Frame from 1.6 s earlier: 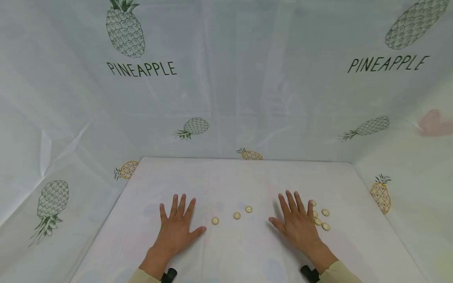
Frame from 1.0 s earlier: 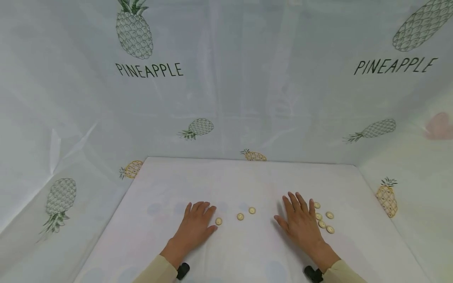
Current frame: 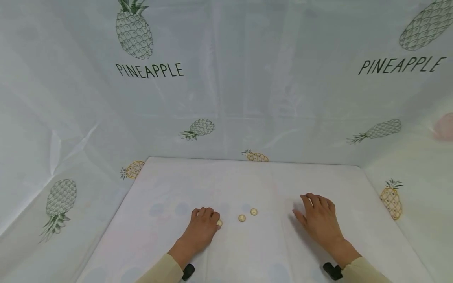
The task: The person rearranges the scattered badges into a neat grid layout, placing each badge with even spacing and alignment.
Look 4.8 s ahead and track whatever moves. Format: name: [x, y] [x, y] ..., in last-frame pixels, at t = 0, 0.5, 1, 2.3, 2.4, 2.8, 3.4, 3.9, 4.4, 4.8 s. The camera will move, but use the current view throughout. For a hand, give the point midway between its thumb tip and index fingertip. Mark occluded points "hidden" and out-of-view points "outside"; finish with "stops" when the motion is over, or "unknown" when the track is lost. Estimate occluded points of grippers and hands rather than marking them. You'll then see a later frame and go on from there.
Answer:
round gold badge: [320, 207] [320, 207] [320, 207] [319, 205] [318, 205] [317, 206] [318, 206] [317, 206] [316, 201] [302, 197]
right hand: [303, 207] [337, 202] [326, 209] [324, 210] [324, 210] [323, 210] [324, 211] [323, 211] [323, 204] [308, 199]

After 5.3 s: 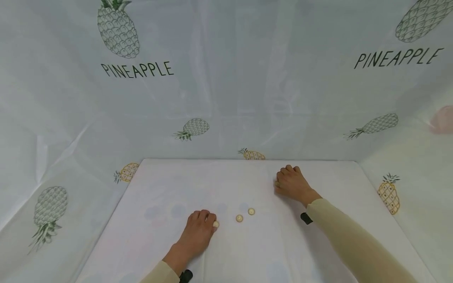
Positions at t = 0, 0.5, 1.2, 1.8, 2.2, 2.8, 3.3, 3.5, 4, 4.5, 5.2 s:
right hand: [284, 185] [280, 184] [277, 183] [278, 183] [279, 184] [291, 185] [311, 201] [314, 211] [316, 219] [311, 220] [310, 220]

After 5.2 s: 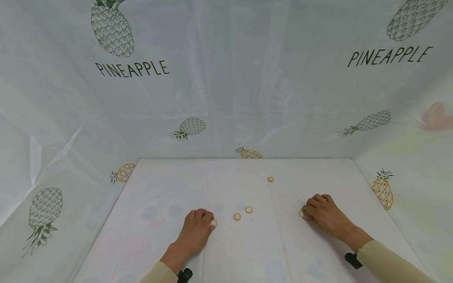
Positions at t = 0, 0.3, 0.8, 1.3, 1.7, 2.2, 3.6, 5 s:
round gold badge: [302, 213] [301, 213] [301, 213] [297, 209] [293, 207] [290, 207] [272, 186] [255, 179]
right hand: [307, 217] [306, 217] [308, 215] [305, 210] [301, 209] [297, 209] [277, 187] [260, 181]

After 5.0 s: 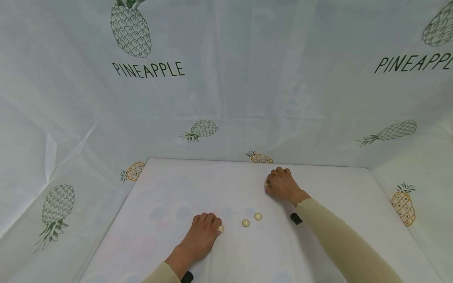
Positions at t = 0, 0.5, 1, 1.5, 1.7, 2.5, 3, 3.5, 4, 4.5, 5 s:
right hand: [271, 188] [270, 187] [272, 185] [298, 187] [314, 195] [351, 226] [349, 227] [349, 227] [349, 227] [347, 226] [348, 219]

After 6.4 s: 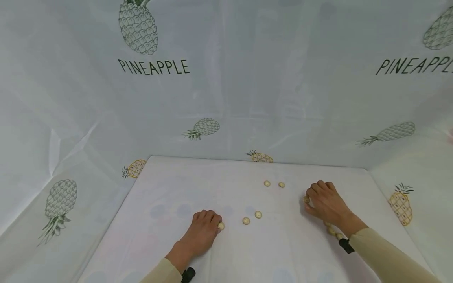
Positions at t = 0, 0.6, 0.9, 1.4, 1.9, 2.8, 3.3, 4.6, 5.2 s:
round gold badge: [306, 200] [282, 188] [267, 184] [254, 183] stops
right hand: [313, 202] [286, 190] [271, 186] [259, 184] [257, 185] [256, 185] [257, 184] [330, 208] [337, 224]

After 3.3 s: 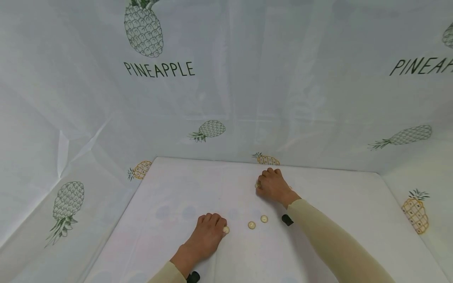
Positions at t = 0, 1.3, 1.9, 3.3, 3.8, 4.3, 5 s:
round gold badge: [338, 230] [338, 230] [338, 230] [329, 227] [327, 226] [321, 220] [297, 202]
right hand: [263, 187] [340, 214] [347, 231] [335, 232] [335, 230] [328, 222] [302, 204]

